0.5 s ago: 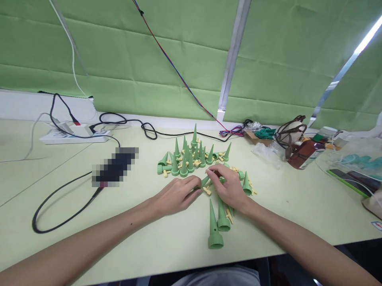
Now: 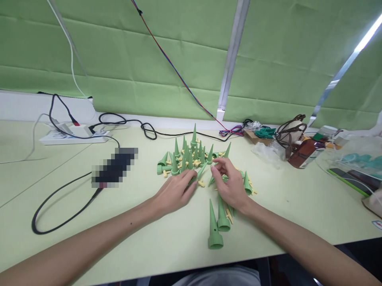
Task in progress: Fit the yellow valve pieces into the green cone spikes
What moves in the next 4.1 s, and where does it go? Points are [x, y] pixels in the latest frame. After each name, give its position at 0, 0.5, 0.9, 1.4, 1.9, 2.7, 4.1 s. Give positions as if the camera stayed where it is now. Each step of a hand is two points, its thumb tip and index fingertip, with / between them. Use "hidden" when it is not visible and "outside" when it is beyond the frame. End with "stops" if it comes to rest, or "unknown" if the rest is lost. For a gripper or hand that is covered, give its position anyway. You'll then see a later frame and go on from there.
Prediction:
green cone spike: [200, 174] [193, 174] stops
left hand: [196, 182]/[195, 181] [191, 174]/[190, 177] [193, 181]/[191, 185] [193, 181]/[194, 185] [193, 181]/[192, 188] [193, 182]/[192, 188] [198, 191]/[199, 189]
right hand: [213, 168]/[212, 163] [214, 166]/[212, 167] [224, 156]/[221, 160] [217, 171]/[211, 168] [218, 183]/[206, 181] [216, 182]/[205, 181] [204, 183]/[202, 179]

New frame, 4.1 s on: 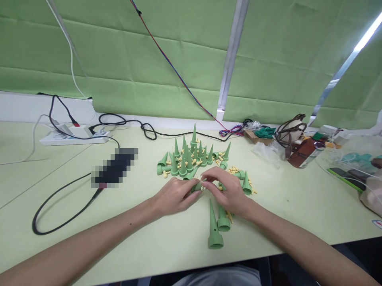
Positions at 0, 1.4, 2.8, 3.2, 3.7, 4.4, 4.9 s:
green cone spike: [214, 230] [217, 228] [211, 197] [210, 198] stops
green cone spike: [223, 219] [223, 216] hidden hidden [216, 199] stops
green cone spike: [227, 193] [227, 193] [227, 193] [227, 193] [227, 193] [221, 191] [218, 189]
green cone spike: [247, 185] [247, 185] [247, 185] [247, 185] [247, 189] [235, 189] [230, 189]
left hand: [198, 191]/[199, 189] [196, 186]/[194, 187] [194, 184]/[194, 184] [195, 185]/[192, 188] [196, 187]/[193, 189] [197, 189]/[198, 187] [198, 191]/[199, 188]
right hand: [204, 183]/[201, 179] [220, 257]/[202, 230] [202, 197]/[207, 204] [200, 202]/[210, 212] [234, 164]/[232, 167] [229, 165]/[224, 169] [228, 160]/[225, 163]

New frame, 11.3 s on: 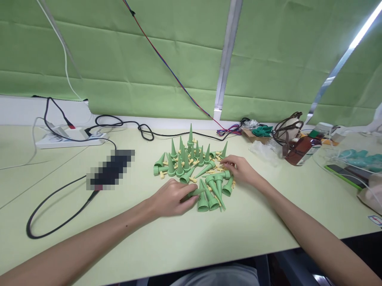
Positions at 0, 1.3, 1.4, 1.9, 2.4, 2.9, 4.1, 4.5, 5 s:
green cone spike: [195, 193] [195, 191] [197, 191] [198, 186] [195, 181] [194, 182] [191, 180] [189, 180] [186, 180]
yellow valve piece: hidden hidden hidden [218, 159] [205, 169] [205, 175] [199, 179] [198, 181] [197, 183]
left hand: [195, 195]/[196, 196] [198, 196]/[199, 194] [199, 196]/[201, 193] [200, 193]/[190, 197] [197, 184]/[186, 194] [197, 188]/[185, 193] [196, 184]/[185, 193] [195, 184]/[185, 192] [193, 183]/[189, 190]
right hand: [226, 164]/[220, 165] [225, 158]/[224, 161] [224, 158]/[223, 161] [221, 163]/[217, 155] [206, 173]/[202, 172] [208, 178]/[205, 179] [204, 181]/[201, 185] [203, 183]/[204, 188] [202, 186]/[202, 189]

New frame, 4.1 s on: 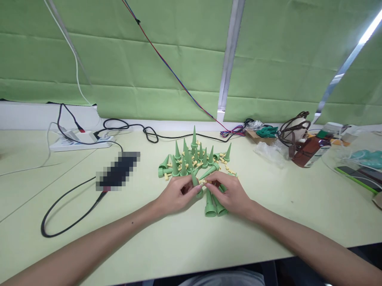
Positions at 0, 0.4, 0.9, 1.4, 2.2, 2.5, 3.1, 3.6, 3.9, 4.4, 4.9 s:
green cone spike: [195, 181] [193, 181] [190, 182] [191, 182] [192, 183] [192, 183] [194, 185] [198, 188] [199, 188] [199, 189] [199, 191]
left hand: [200, 186]/[189, 194] [199, 185]/[189, 194] [197, 184]/[193, 192] [197, 184]/[192, 193] [198, 185]/[197, 190] [197, 185]/[196, 189] [198, 188]/[201, 183] stops

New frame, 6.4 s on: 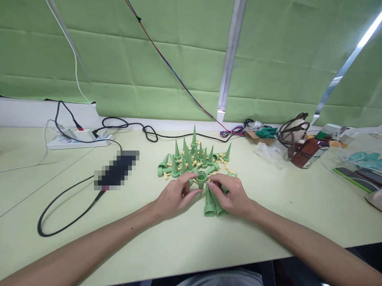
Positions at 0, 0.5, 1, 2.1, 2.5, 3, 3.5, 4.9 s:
green cone spike: [201, 180] [198, 184] [197, 187] [198, 187] [200, 186] [202, 187] [201, 185] [201, 184]
left hand: [198, 190]/[198, 175] [197, 188]/[201, 179] [194, 189]/[199, 184] [189, 187]/[201, 178] [194, 184]/[200, 179] [196, 187]/[200, 179] [197, 188]/[199, 177] [198, 188]/[196, 177]

